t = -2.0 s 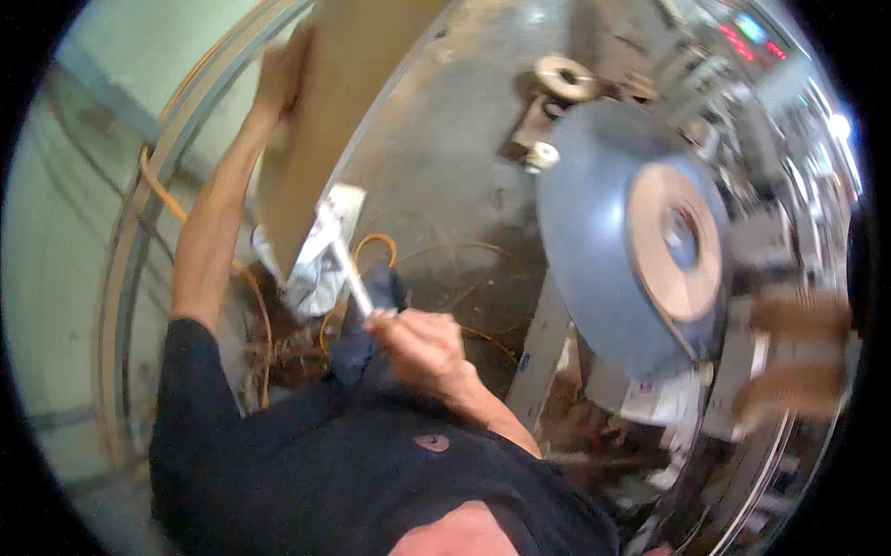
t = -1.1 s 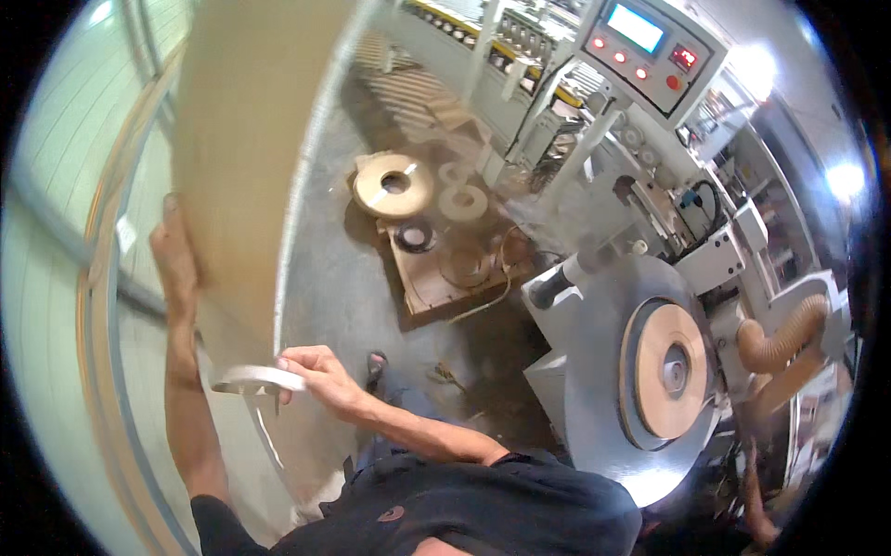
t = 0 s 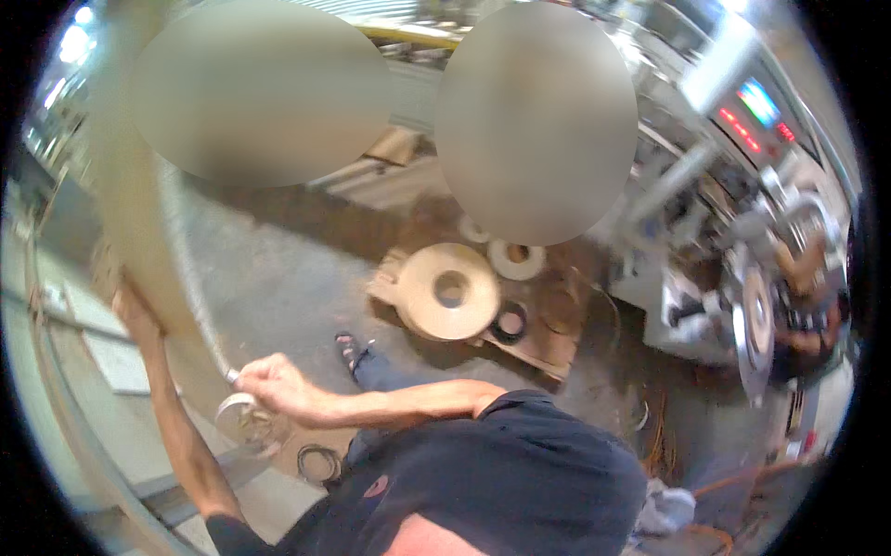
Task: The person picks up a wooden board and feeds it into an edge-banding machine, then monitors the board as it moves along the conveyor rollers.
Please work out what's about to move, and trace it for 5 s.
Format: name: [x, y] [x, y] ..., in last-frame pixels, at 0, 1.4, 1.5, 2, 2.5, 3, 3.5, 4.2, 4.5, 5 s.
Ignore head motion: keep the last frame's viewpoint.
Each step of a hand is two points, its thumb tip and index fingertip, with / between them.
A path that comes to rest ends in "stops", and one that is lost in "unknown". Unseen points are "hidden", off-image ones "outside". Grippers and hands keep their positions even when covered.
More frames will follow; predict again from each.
long wooden board with white edge: [139, 243] [131, 155] [130, 158] [125, 121] [119, 111] [114, 95] [104, 97] [83, 106] [77, 116] [84, 117]
curled white edge-banding strip: [232, 404] [266, 111] [262, 107] [216, 86] [136, 80] [123, 77] [114, 83] [100, 94] [109, 97] [107, 100]
left hand: [120, 277]/[134, 266] [121, 159]/[123, 176] [123, 163]/[127, 179] [116, 122]/[122, 127] [110, 113]/[114, 117] [105, 101]/[106, 103] [85, 117]/[87, 120] [77, 113]/[77, 116] [72, 121]/[72, 122] [75, 132]/[75, 135]
right hand: [239, 386]/[246, 402] [258, 119]/[255, 117] [255, 115]/[253, 113] [206, 97]/[206, 100] [130, 83]/[130, 91] [114, 84]/[115, 87] [107, 90]/[108, 92] [96, 98]/[96, 101] [106, 103]/[106, 105] [103, 106]/[104, 107]

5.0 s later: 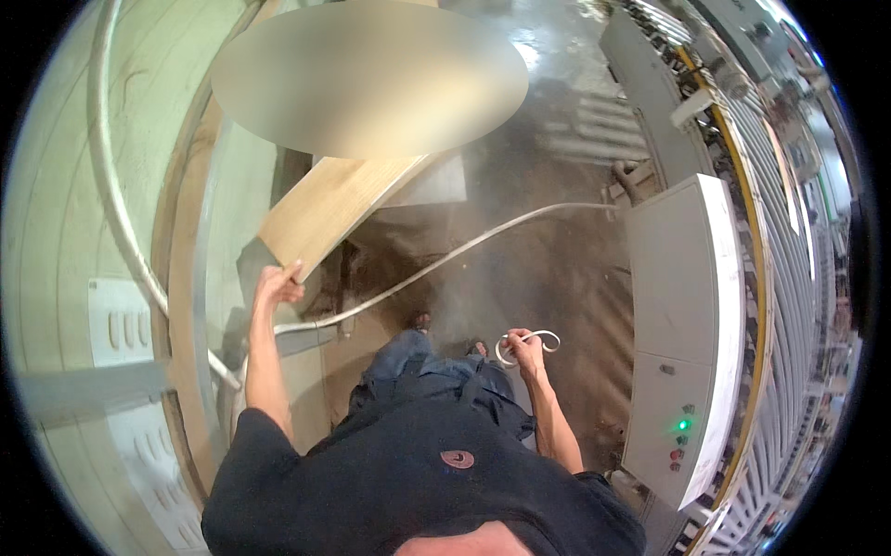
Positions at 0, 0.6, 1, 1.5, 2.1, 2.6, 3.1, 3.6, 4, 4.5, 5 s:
long wooden board with white edge: [369, 164] [445, 86] stops
curled white edge-banding strip: [536, 335] [502, 331] [538, 350] hidden hidden hidden hidden hidden hidden hidden hidden
left hand: [289, 265]/[287, 279] [495, 361]/[513, 322] [531, 347]/[530, 344] outside unknown
right hand: [507, 335]/[504, 334] [487, 335]/[486, 346] [551, 355]/[541, 358] [548, 373]/[543, 374] [548, 382]/[545, 379] [549, 398]/[545, 397] [635, 288]/[630, 289] [591, 163]/[588, 164] [560, 99]/[557, 101] [581, 121]/[580, 126] [545, 186]/[543, 192]

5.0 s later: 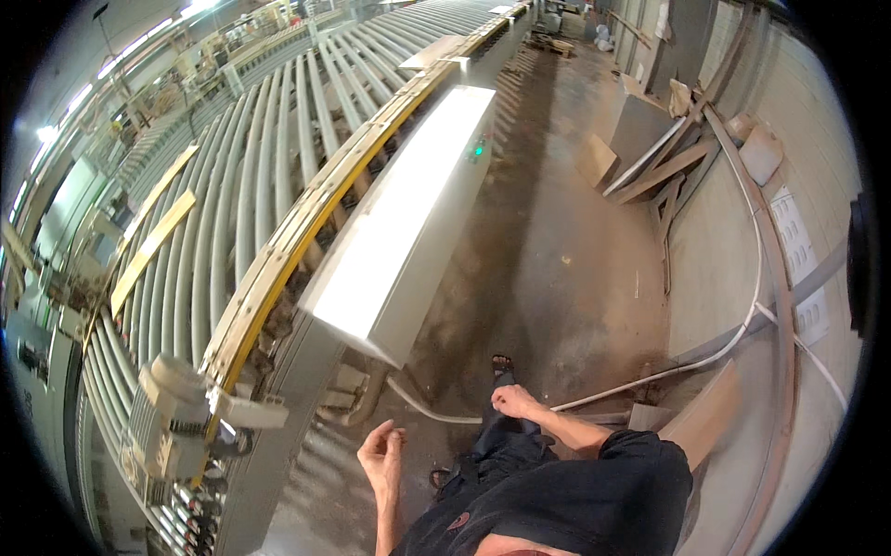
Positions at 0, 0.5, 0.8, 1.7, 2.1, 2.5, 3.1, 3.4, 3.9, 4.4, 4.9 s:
left hand: [393, 431]/[390, 423] [442, 247]/[437, 246] [420, 188]/[412, 185] [402, 195]/[398, 184] [387, 204]/[378, 199] [377, 216]/[365, 207] [387, 196]/[377, 189] [391, 190]/[381, 183] [396, 202]/[385, 192] [394, 214]/[382, 213] [392, 204]/[380, 196]
right hand: [492, 406]/[492, 403] [536, 311]/[535, 314] [543, 254]/[542, 255] [491, 177]/[489, 182] [495, 181]/[493, 188] [491, 191]/[490, 196] [496, 187]/[493, 190] [501, 184]/[498, 187] [507, 181]/[503, 185] [499, 198]/[496, 202] [495, 179]/[488, 182]

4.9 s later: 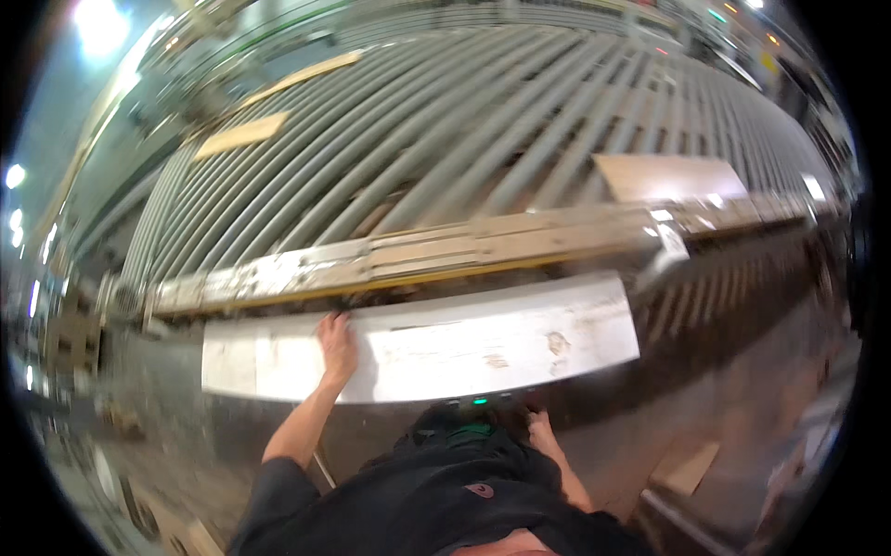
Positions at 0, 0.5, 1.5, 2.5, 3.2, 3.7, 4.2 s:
left hand: [349, 333]/[347, 316] [355, 335]/[352, 321] [336, 342]/[331, 329] [339, 340]/[335, 329] [376, 303]/[380, 287] unknown
right hand: [526, 411]/[522, 402] [528, 414]/[529, 406] [502, 418]/[501, 410] [606, 326]/[613, 333] [607, 322]/[615, 328] [614, 315]/[622, 323] [623, 359]/[631, 362]

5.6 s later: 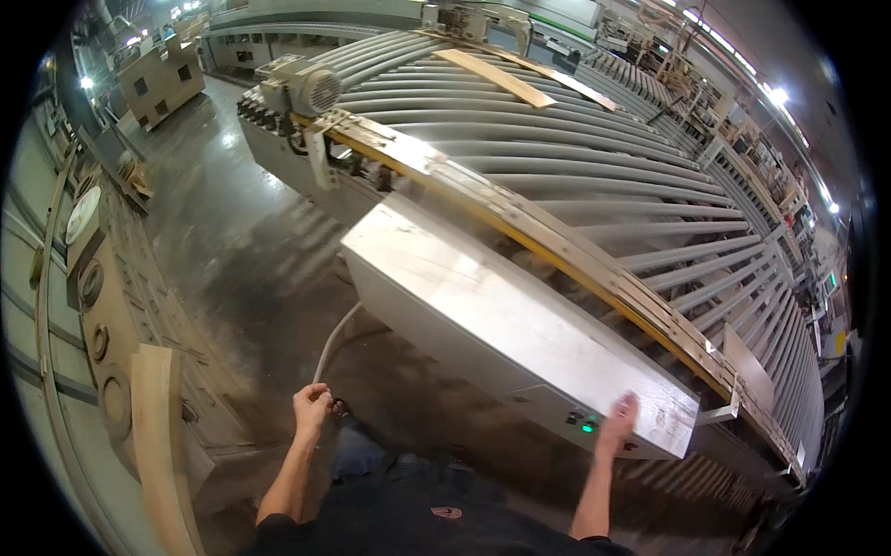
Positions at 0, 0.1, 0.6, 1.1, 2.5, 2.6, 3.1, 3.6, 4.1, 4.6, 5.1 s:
light wooden board: [508, 57] [508, 57] [508, 57] [508, 57] [508, 57] [508, 57] [508, 57] [429, 29] [430, 30] [404, 26] [411, 34]
left hand: [327, 394]/[328, 388] [311, 387]/[311, 381] [233, 337]/[234, 334] [180, 273]/[182, 274] [244, 100]/[246, 101] [266, 87]/[268, 89] [328, 45]/[331, 48] [405, 31]/[402, 33] [400, 35]/[396, 35] [363, 33]/[360, 35] [366, 32]/[370, 40]
right hand: [617, 405]/[629, 396] [526, 383]/[529, 372] [277, 331]/[277, 325] [201, 248]/[203, 248] [253, 78]/[256, 79] [273, 70]/[276, 72] [326, 45]/[327, 47] [374, 33]/[374, 36] [387, 32]/[388, 35] [399, 31]/[402, 37] [445, 57]/[445, 65]

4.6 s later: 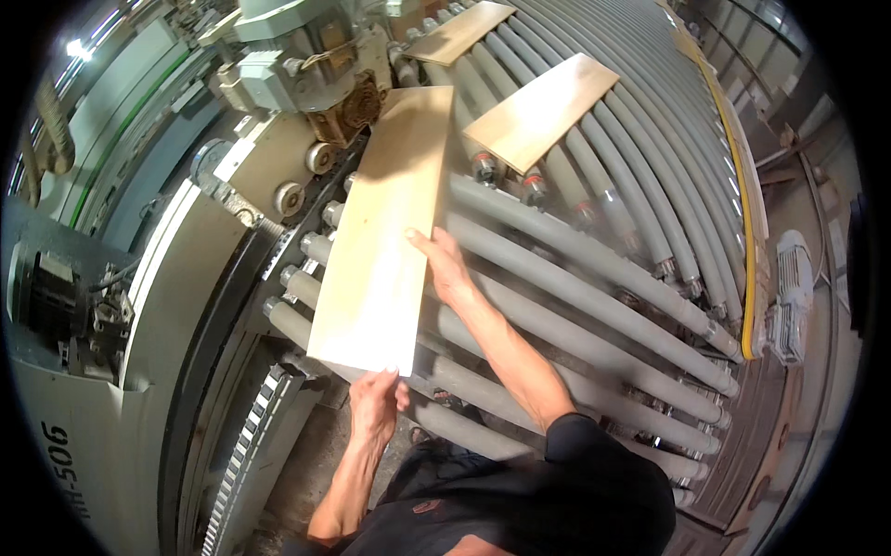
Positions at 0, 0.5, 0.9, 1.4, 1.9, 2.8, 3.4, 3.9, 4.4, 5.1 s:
light wooden board: [390, 215] [373, 207] [394, 230] [387, 372] [392, 468] outside [753, 483] [792, 413] [812, 333] [790, 237]
light wooden board: [543, 111] [535, 111] [540, 116] [499, 285] [449, 421] [686, 477] [734, 479] [780, 425] [804, 352] [770, 239]
left hand: [390, 363]/[393, 373] [341, 362]/[347, 350] [386, 385]/[368, 358] [413, 482]/[396, 445] [398, 546]/[377, 510] outside [674, 553]/[662, 533] [747, 467]/[733, 448] [791, 363]/[779, 353] [771, 292]/[757, 294]
right hand: [416, 234]/[412, 235] [532, 144]/[551, 151] [548, 149]/[545, 153] [514, 375]/[505, 363] [453, 494]/[448, 475] outside/[680, 532] [742, 500]/[737, 480] [785, 446]/[779, 431] [822, 366]/[817, 356] [788, 234]/[781, 231]

